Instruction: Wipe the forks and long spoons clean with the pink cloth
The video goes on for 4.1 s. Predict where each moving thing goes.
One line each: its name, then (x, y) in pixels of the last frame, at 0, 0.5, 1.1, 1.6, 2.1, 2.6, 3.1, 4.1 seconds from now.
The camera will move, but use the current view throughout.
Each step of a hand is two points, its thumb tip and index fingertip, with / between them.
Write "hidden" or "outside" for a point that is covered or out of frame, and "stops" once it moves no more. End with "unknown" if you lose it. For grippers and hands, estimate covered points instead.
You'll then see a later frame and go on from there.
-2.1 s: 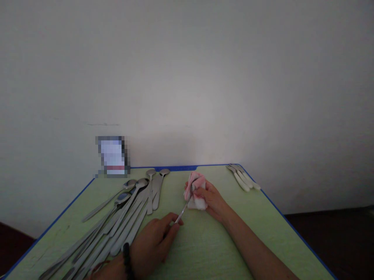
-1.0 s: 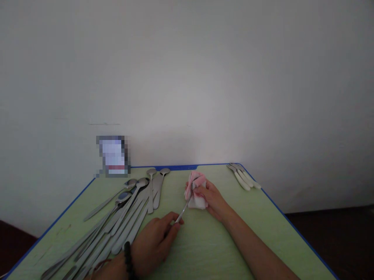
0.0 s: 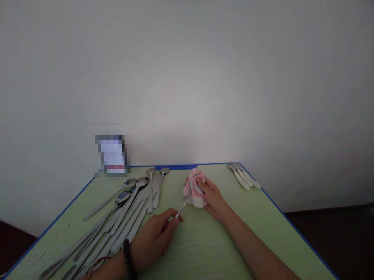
right hand: (197, 178)/(192, 178) (194, 187)/(192, 180) (194, 181)/(192, 181) stops

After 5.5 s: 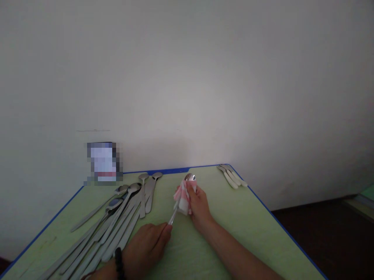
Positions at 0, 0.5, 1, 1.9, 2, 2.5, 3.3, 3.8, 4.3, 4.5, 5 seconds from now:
long metal spoon: (175, 212) (172, 216) (174, 220) (181, 225) (181, 224) (180, 219) (184, 219) (183, 220) (183, 217) (181, 220) (180, 221)
pink and white cloth: (184, 197) (191, 190) (192, 190) (188, 193) (188, 193) (187, 193) (194, 188) (192, 188) (192, 187) (189, 190) (187, 191)
left hand: (171, 225)/(166, 245) (170, 228)/(161, 251) (174, 240)/(166, 251) outside/(192, 230) outside/(192, 229) (179, 270)/(191, 227) (171, 264)/(190, 227) (174, 262)/(190, 227) (177, 256)/(190, 227) stops
right hand: (188, 181)/(181, 186) (192, 178)/(189, 182) (193, 177)/(188, 180) (187, 180)/(184, 182) (187, 180)/(184, 183) (188, 180)/(183, 181) (196, 175)/(191, 178) (190, 179)/(189, 182) (195, 177)/(190, 184) (190, 179)/(188, 188) (185, 186)/(185, 188)

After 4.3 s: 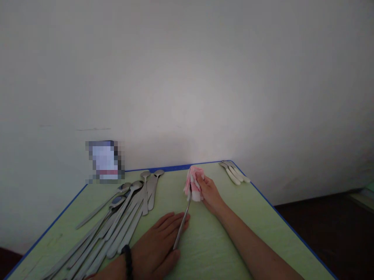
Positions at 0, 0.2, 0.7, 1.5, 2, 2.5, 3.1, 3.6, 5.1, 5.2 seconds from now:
long metal spoon: (186, 214) (184, 217) (183, 218) (183, 218) (183, 217) (183, 217) (183, 217) (184, 216) (180, 208) (177, 205)
left hand: (180, 252)/(193, 223) (179, 252)/(193, 223) (179, 253)/(192, 223) (177, 251)/(192, 223) (175, 254)/(192, 224) (175, 255)/(192, 223) (175, 254)/(193, 224) (175, 253)/(193, 223) (171, 229)/(183, 218) (170, 220)/(180, 216)
right hand: (196, 174)/(192, 181) (192, 176)/(190, 186) (186, 183)/(187, 185) (190, 177)/(189, 184) (190, 177)/(189, 185) (190, 178)/(190, 186) (190, 177)/(189, 186) (190, 177)/(190, 186) (199, 171)/(194, 180) (199, 171)/(194, 179)

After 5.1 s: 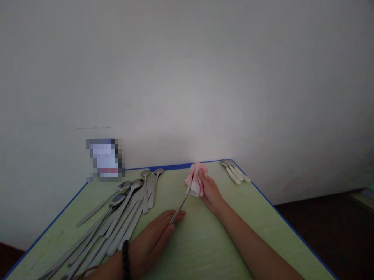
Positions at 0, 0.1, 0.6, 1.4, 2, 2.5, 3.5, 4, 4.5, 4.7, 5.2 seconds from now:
long metal spoon: (181, 206) (177, 204) (176, 204) (174, 203) (175, 199) (176, 202) (178, 203) (177, 202) (177, 202) (177, 203) (179, 206)
pink and white cloth: (196, 179) (196, 179) (194, 182) (190, 183) (190, 174) (192, 180) (193, 185) (192, 184) (193, 182) (193, 182) (195, 186)
left hand: (172, 227)/(183, 216) (170, 218)/(180, 214) (174, 216)/(174, 226) (172, 211)/(176, 219) (172, 211)/(176, 219) (173, 214)/(179, 217) (172, 217)/(177, 219) (172, 215)/(177, 220) (173, 218)/(178, 221) (173, 217)/(178, 220) (175, 221)/(179, 229)
right hand: (199, 169)/(194, 179) (199, 170)/(194, 177) (194, 177)/(192, 177) (196, 170)/(194, 186) (196, 170)/(193, 173) (194, 174)/(192, 175) (195, 182)/(194, 174) (193, 178)/(192, 175) (193, 177)/(194, 172) (194, 172)/(192, 173) (196, 171)/(193, 179)

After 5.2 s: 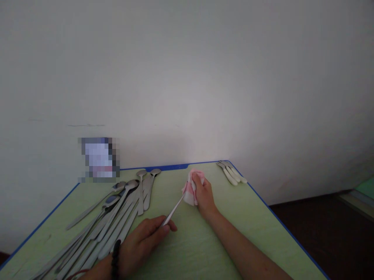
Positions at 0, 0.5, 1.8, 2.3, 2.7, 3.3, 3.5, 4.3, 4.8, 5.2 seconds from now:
pink and white cloth: (192, 187) (193, 187) (193, 184) (192, 186) (194, 188) (182, 198) (183, 193) (191, 186) (186, 189) (189, 182)
left hand: (170, 224)/(174, 233) (171, 224)/(175, 233) (171, 223)/(174, 232) (170, 225)/(173, 234) (171, 221)/(175, 232) (171, 219)/(173, 231) (172, 215)/(172, 229) (172, 221)/(171, 238) stops
right hand: (193, 173)/(190, 180) (194, 172)/(190, 175) (194, 173)/(192, 176) (192, 173)/(188, 173) (193, 173)/(189, 180) (188, 177)/(178, 189) (187, 175)/(177, 184) (194, 172)/(185, 182) (190, 173)/(184, 180) (194, 167)/(189, 169)

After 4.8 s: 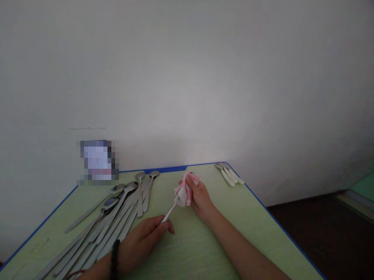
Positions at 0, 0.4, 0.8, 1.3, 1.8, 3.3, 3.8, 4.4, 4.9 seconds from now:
pink and white cloth: (185, 191) (187, 184) (190, 188) (192, 187) (190, 186) (187, 182) (193, 181) (188, 185) (182, 196)
left hand: (171, 221)/(171, 234) (170, 222)/(174, 232) (170, 225)/(173, 236) (169, 220)/(174, 223) (167, 217)/(172, 209) (167, 236)/(175, 234) (167, 236)/(175, 238) (168, 236)/(174, 242) (169, 228)/(177, 234)
right hand: (188, 175)/(182, 182) (192, 169)/(187, 171) (192, 172)/(188, 177) (194, 173)/(190, 178) (193, 173)/(187, 182) (194, 174)/(193, 173) (200, 169)/(195, 168) (192, 174)/(186, 176) (186, 180)/(178, 186)

